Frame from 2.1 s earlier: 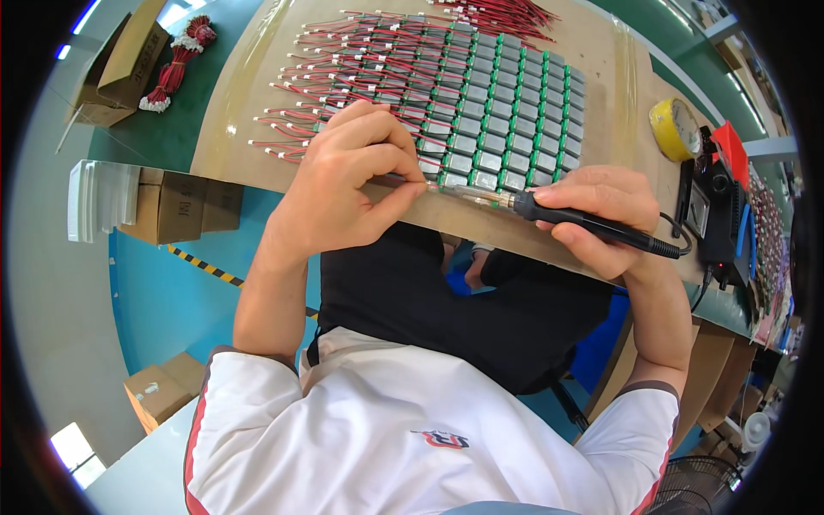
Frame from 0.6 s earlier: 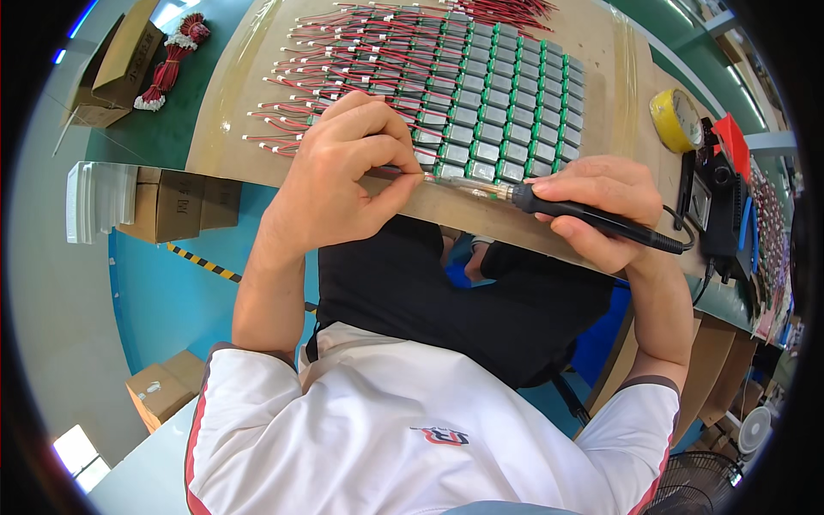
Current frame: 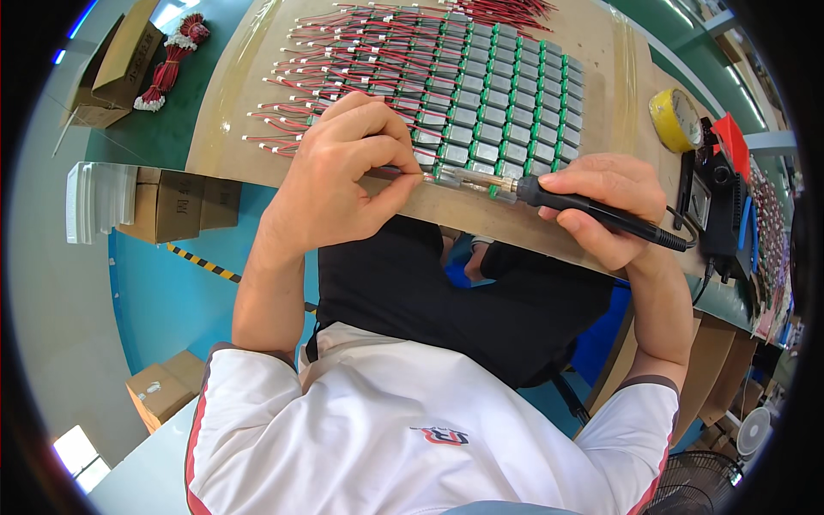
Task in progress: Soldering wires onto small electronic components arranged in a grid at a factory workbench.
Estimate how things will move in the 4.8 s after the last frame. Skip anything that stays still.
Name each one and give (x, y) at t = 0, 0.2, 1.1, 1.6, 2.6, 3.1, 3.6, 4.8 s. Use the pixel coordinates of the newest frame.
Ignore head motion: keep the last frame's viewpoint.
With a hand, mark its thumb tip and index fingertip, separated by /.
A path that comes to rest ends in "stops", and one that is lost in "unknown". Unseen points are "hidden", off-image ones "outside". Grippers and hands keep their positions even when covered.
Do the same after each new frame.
black soldering iron: (559, 200) (561, 198) (603, 183) (630, 27) (591, 60) (619, 48) (579, 39) (574, 62)
red and black wire with white connector: hidden hidden hidden hidden hidden (513, 34) hidden (489, 61)
left hand: (409, 176)/(404, 169) (409, 177)/(404, 170) (411, 185)/(405, 169) outside outside (477, 40)/(470, 34) (426, 26)/(423, 21) (496, 82)/(504, 72)
right hand: (560, 215)/(548, 180) (564, 213)/(551, 178) (569, 180)/(567, 138) (602, 16)/outside (560, 44)/(569, 23) (581, 58)/(592, 19) (544, 36)/(546, 12) (533, 76)/(541, 50)

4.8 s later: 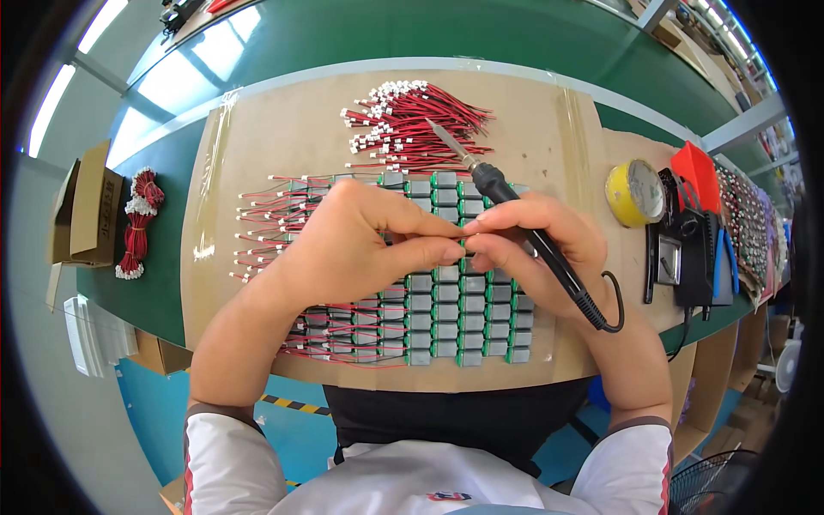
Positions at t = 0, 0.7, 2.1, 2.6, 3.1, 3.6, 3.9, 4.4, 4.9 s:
black soldering iron: (518, 214) (532, 192) (544, 183) (541, 189) (538, 190) (538, 192) (540, 192) (542, 193) (520, 157)
red and black wire with white connector: (431, 237) (390, 157) (396, 170) (394, 172) (393, 173) (393, 173) (393, 173) hidden hidden
left hand: (443, 255)/(449, 236) (401, 158)/(400, 148) (418, 170)/(402, 165) (417, 173)/(401, 168) (417, 172)/(401, 168) (417, 172)/(402, 168) (416, 173)/(401, 168) (399, 171)/(386, 172) (375, 150)/(365, 153)
right hand: (478, 241)/(481, 217) (525, 216)/(514, 165) (551, 182)/(531, 160) (542, 191)/(528, 168) stops

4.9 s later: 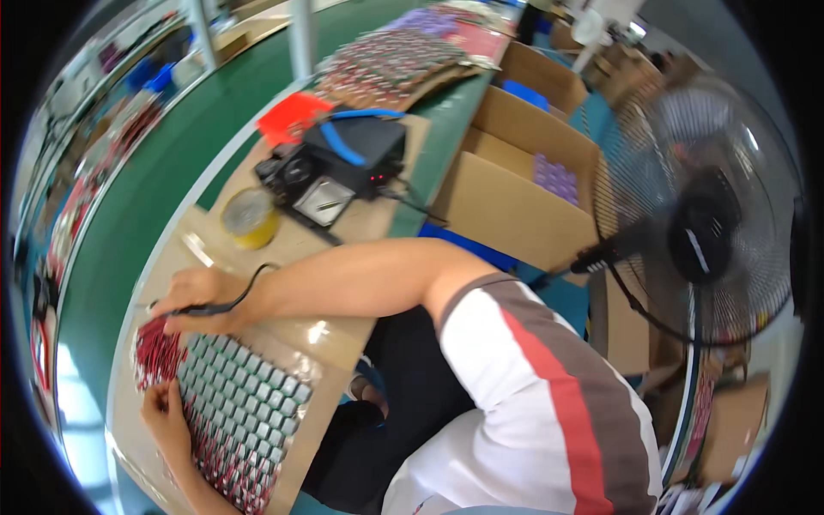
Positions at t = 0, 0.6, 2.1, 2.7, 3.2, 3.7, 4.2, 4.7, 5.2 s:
left hand: (170, 381)/(172, 387) (166, 366)/(160, 369) (199, 396)/(191, 397) (199, 397)/(191, 396) unknown
right hand: (176, 331)/(164, 316) (165, 325)/(156, 310) (191, 311)/(170, 301) (196, 315)/(176, 311) unknown

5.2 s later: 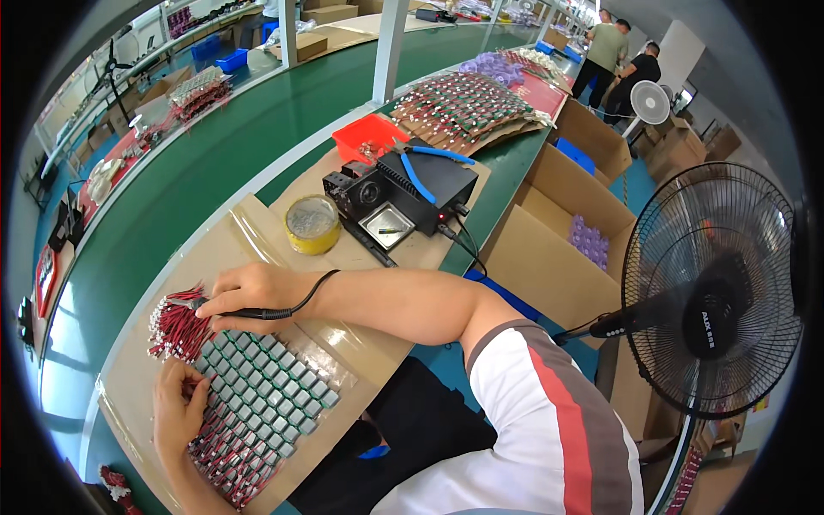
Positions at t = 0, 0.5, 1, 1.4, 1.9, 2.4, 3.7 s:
black soldering iron: (234, 310) (243, 297) (254, 301) (260, 307) (254, 304) (256, 314) (255, 320)
left hand: (202, 383)/(194, 385) (207, 382)/(200, 381) (210, 373)/(202, 370) (211, 383)/(203, 380) (209, 373)/(200, 371) (201, 365)/(194, 367) (200, 361)/(193, 364)
right hand: (224, 332)/(205, 316) (227, 319)/(205, 295) (253, 304)/(233, 295) (260, 311)/(240, 305) (257, 307)/(237, 304) (260, 314)/(238, 311) (258, 324)/(238, 316)

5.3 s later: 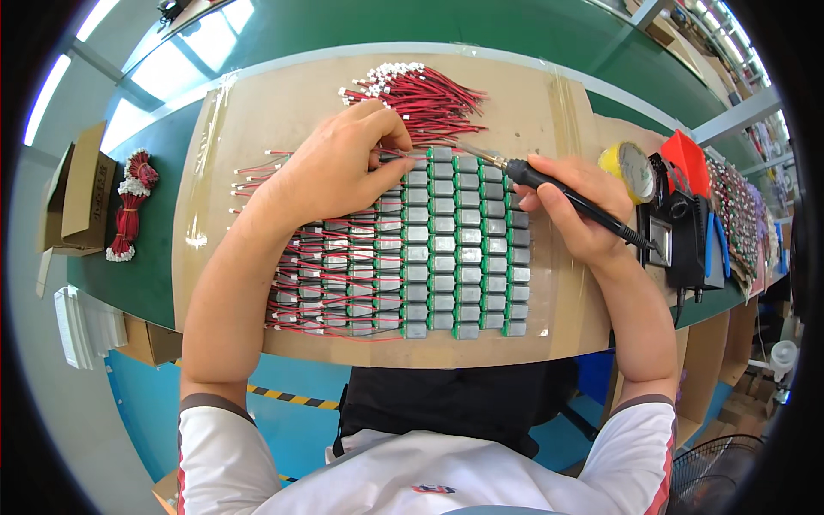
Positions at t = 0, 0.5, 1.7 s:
black soldering iron: (543, 183) (551, 179) (566, 166)
red and black wire with white connector: hidden (374, 120) (473, 187)
left hand: (403, 159)/(393, 148) (367, 118)/(360, 109) (436, 191)/(425, 187)
right hand: (545, 187)/(531, 159) (542, 182)/(537, 150) (521, 192)/(535, 154)

